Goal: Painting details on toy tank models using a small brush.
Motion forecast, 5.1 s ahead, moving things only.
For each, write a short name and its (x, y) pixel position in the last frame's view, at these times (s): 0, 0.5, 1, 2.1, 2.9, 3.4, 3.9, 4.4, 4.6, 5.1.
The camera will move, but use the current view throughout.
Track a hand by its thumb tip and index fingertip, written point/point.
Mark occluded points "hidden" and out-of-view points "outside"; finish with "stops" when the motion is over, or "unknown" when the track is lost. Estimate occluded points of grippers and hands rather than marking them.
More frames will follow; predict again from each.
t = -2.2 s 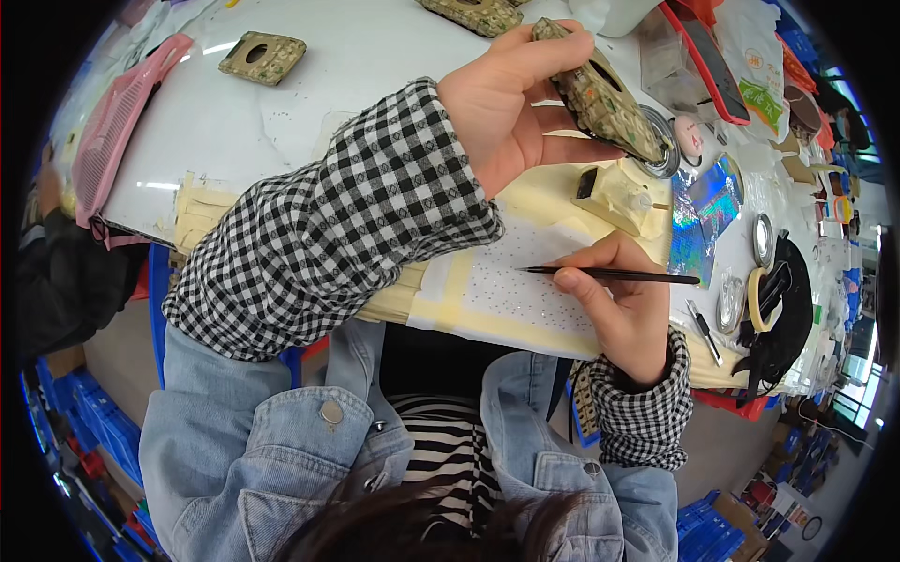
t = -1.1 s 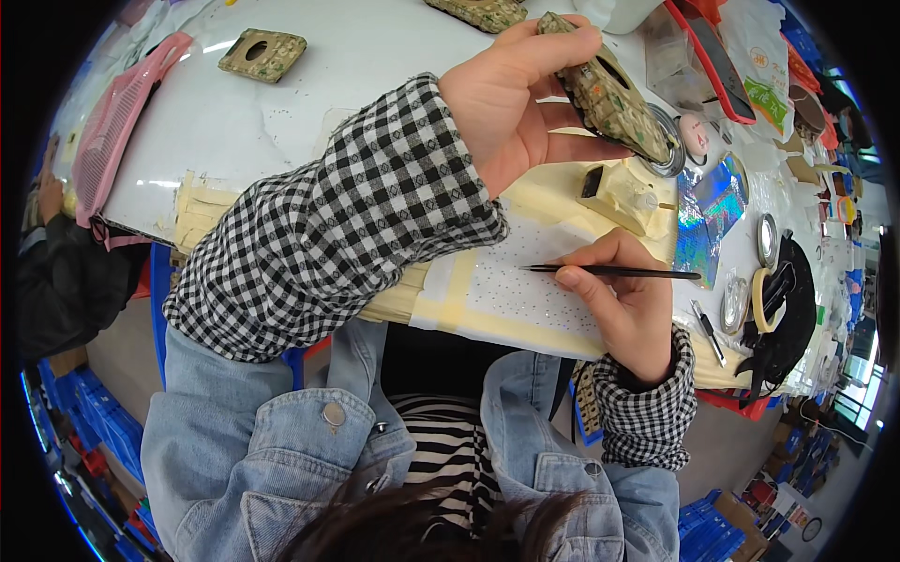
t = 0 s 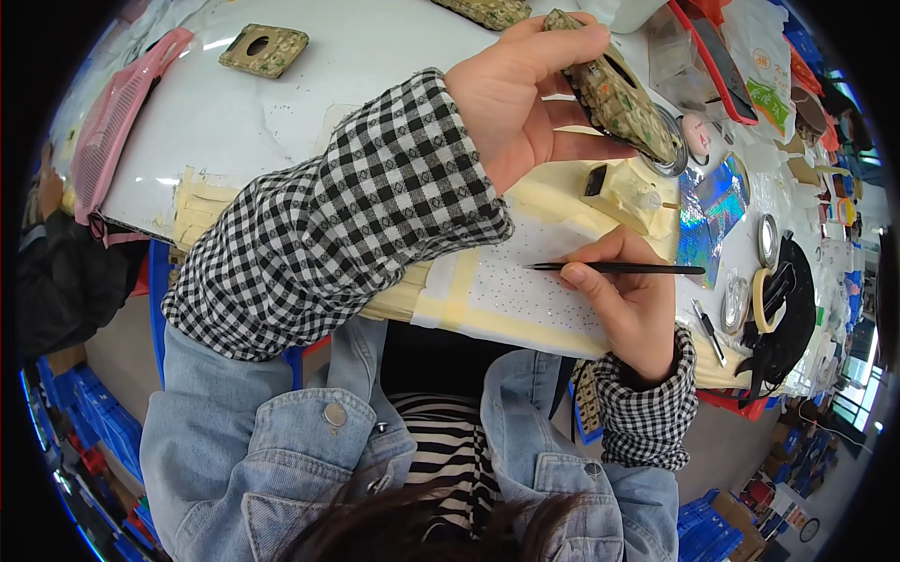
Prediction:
camouflage toy tank hull: (615, 89) (615, 88) (616, 88) (611, 87) (610, 123) (604, 117) (602, 118) (600, 118) (595, 119) (592, 119)
black tweezers: (620, 268) (620, 267) (619, 266) (633, 268) (758, 236) (743, 234) (737, 230) (729, 229) stops
left hand: (602, 37)/(604, 44) (596, 26)/(609, 43) (594, 29)/(606, 42) (600, 35)/(603, 41) (590, 72)/(595, 58) (589, 73)/(590, 53) (595, 74)/(587, 51) (637, 121)/(577, 56) (629, 130)/(573, 57) (624, 129)/(571, 60)
right hand: (566, 274)/(573, 264) (566, 274)/(573, 264) (565, 273)/(572, 264) (584, 267)/(592, 261) (712, 201)/(726, 197) (691, 193)/(700, 190) (682, 196)/(697, 189) (678, 195)/(691, 186) stops

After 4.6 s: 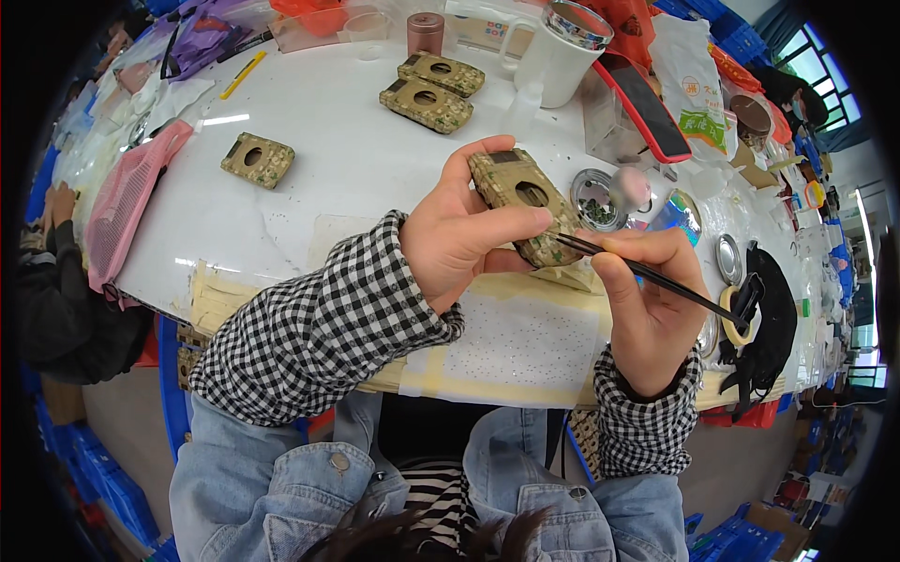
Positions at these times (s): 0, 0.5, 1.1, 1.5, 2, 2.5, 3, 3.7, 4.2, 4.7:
camouflage toy tank hull: (527, 207) (526, 207) (529, 206) (529, 205) (529, 205) (528, 206) (527, 206) (535, 190) (536, 198) (554, 222)
black tweezers: (644, 271) (646, 272) (647, 273) (643, 272) (646, 272) (645, 271) (645, 271) (653, 299) (667, 298) (667, 284)
small wooden glue applicator stick: (603, 263) (603, 263) (603, 263) (603, 263) (603, 263) (603, 263) (603, 263) (603, 263) (618, 260) (609, 236)
left hand: (548, 215)/(509, 152) (546, 213)/(508, 154) (535, 198)/(514, 150) (534, 200)/(514, 150) (532, 200)/(512, 151) (531, 200)/(512, 151) (531, 199)/(512, 150) (499, 149)/(522, 144) (501, 152)/(527, 153) (528, 177)/(546, 172)
right hand: (592, 259)/(605, 247) (594, 259)/(607, 247) (596, 257)/(605, 244) (592, 258)/(604, 246) (597, 256)/(605, 243) (593, 257)/(605, 246) (594, 258)/(606, 246) (625, 275)/(636, 258) (635, 270)/(646, 261) (627, 236)/(629, 229)

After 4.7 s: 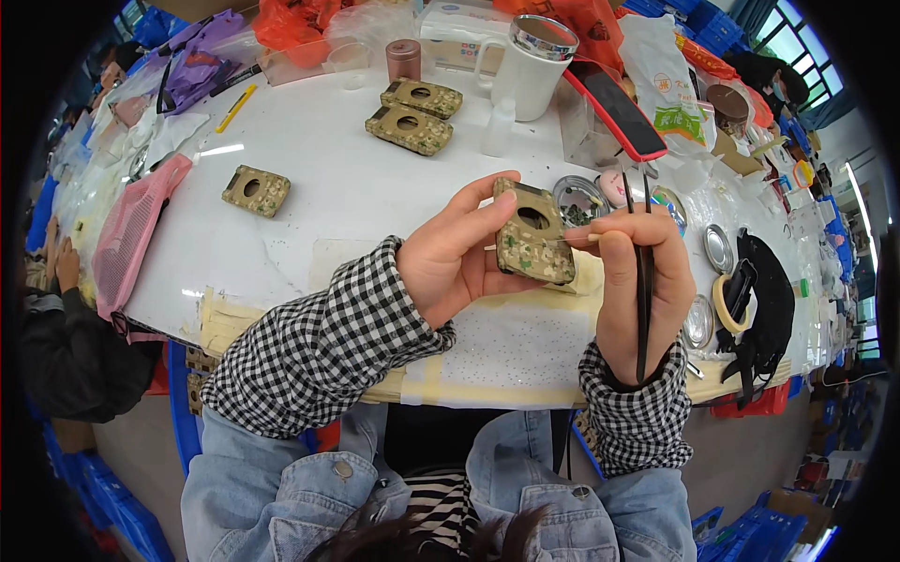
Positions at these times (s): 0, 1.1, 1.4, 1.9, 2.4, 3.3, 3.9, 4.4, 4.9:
camouflage toy tank hull: (533, 230) (487, 245) (493, 235) (495, 231) (496, 234) (497, 235) (497, 236) (495, 236) (501, 242)
black tweezers: (643, 277) (646, 298) (619, 298) (599, 337) (591, 324) (589, 324) (589, 324) (651, 300) (619, 253)
small wooden glue applicator stick: (582, 237) (596, 262) (580, 262) (575, 268) stops
left hand: (503, 190)/(523, 184) (452, 205)/(478, 189) (455, 197)/(485, 184) stops
right hand: (599, 235)/(601, 228) (619, 263)/(627, 258) (594, 264)/(606, 240) (564, 342)/(560, 330) (552, 335)/(554, 328) (549, 334)/(552, 328) (551, 333)/(555, 328) (623, 291)/(623, 294) (584, 240)/(582, 244)

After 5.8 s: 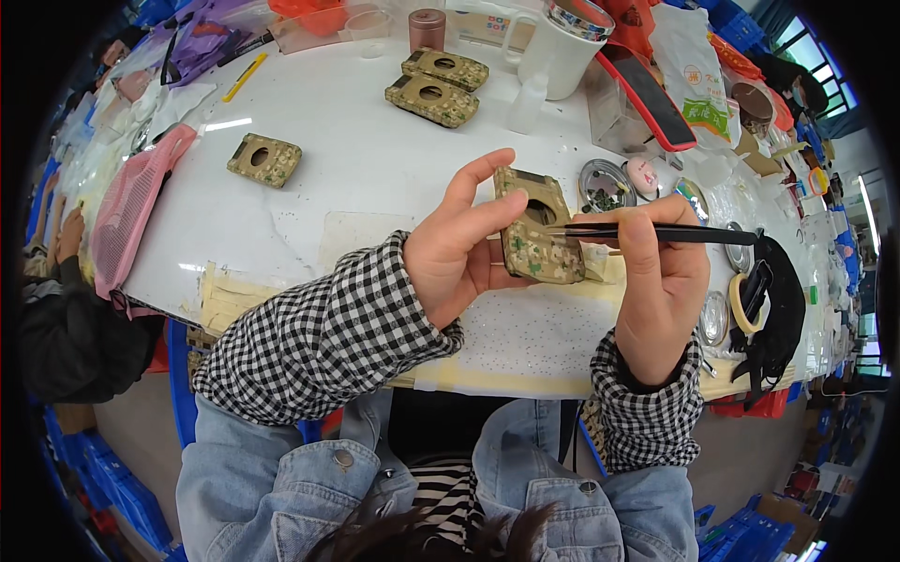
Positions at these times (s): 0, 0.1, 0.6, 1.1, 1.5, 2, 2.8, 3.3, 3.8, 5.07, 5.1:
camouflage toy tank hull: (539, 226) (540, 228) (547, 253) (546, 254) (547, 254) (544, 245) (544, 245) (535, 220) stops
black tweezers: (650, 232) (664, 231) (657, 228) (648, 227) (658, 231) (655, 248) (653, 247) (672, 272) (650, 271) stops
left hand: (513, 187)/(523, 168) (525, 194)/(534, 169) (543, 228)/(558, 233) (543, 229)/(553, 236) (543, 229)/(554, 237) (537, 216)/(555, 223) (535, 216)/(555, 226) (508, 169)/(550, 159) (511, 166)/(528, 144) (505, 159)/(528, 152) (505, 159)/(528, 153)
right hand: (633, 216)/(621, 222) (640, 216)/(635, 214) (632, 214)/(630, 213) (623, 215)/(624, 219) (628, 221)/(627, 215) (617, 235)/(622, 224) (611, 234)/(614, 221) (637, 265)/(647, 250) (595, 265)/(607, 250) stops

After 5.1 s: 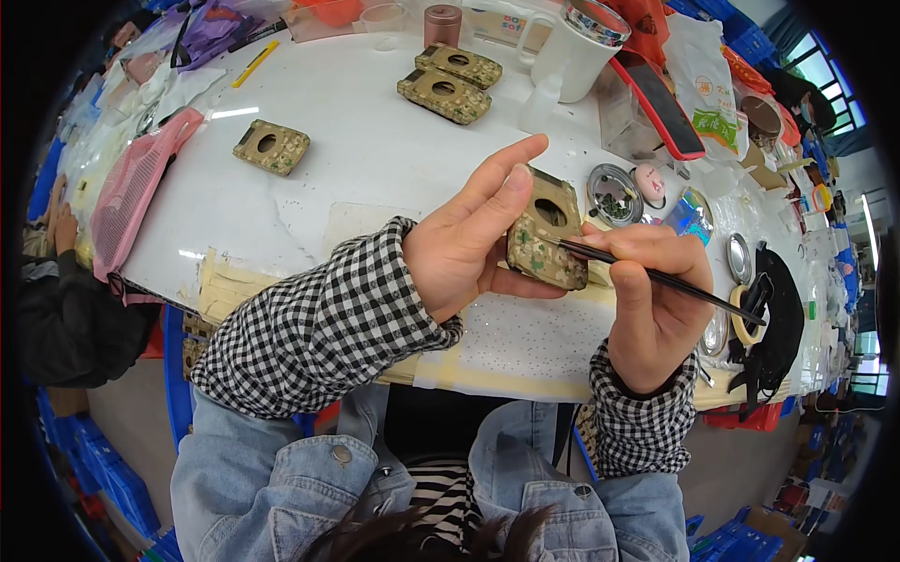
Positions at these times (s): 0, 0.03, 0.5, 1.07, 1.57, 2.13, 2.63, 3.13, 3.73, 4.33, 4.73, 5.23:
black tweezers: (657, 277) (657, 277) (657, 276) (655, 276) (656, 275) (656, 274) (656, 272) (657, 273) (709, 311) (677, 301) (657, 287) (650, 287)
small wooden glue applicator stick: (622, 257) (622, 257) (622, 257) (622, 257) (622, 257) (622, 257) (622, 257) (622, 257) (622, 257) (634, 254) (608, 251) (599, 248)
right hand: (603, 267)/(618, 254) (603, 267)/(618, 253) (603, 268)/(616, 255) (603, 267)/(616, 254) (604, 266)/(618, 253) (603, 265)/(618, 252) (603, 264)/(615, 250) (605, 265)/(617, 250) (688, 270)/(684, 261) (648, 265)/(662, 255) (618, 252)/(622, 244) (608, 250)/(613, 245)

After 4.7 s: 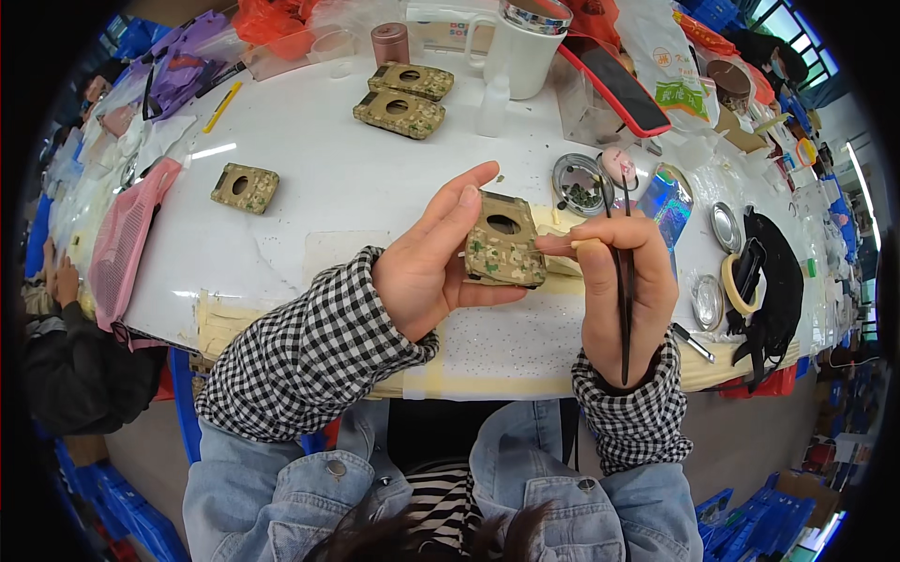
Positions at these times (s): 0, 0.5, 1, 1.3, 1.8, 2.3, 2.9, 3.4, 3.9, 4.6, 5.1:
camouflage toy tank hull: (503, 239) (507, 242) (503, 237) (490, 220) (490, 221) (492, 225) (492, 225) (492, 225) (494, 226) (494, 226) (514, 299)
black tweezers: (623, 274) (615, 275) (661, 279) (618, 286) (624, 337) (612, 315) (611, 313) (616, 313) (611, 312) (617, 320) (629, 342)
small wooden glue applicator stick: (561, 246) (555, 244) (604, 240) (585, 246) stops
left hand: (466, 183)/(493, 176) (471, 184)/(495, 178) (463, 179)/(487, 172) (447, 167)/(466, 158) (446, 171)/(467, 158) (448, 177)/(472, 160) unknown
right hand: (577, 245)/(580, 236) (566, 244)/(571, 238) (627, 241)/(632, 236) (593, 253)/(609, 229) (591, 341)/(589, 325) (577, 320)/(578, 315) (576, 320)/(579, 316) (582, 317)/(585, 314) (577, 320)/(579, 314) (584, 326)/(590, 314) (569, 349)/(606, 313)

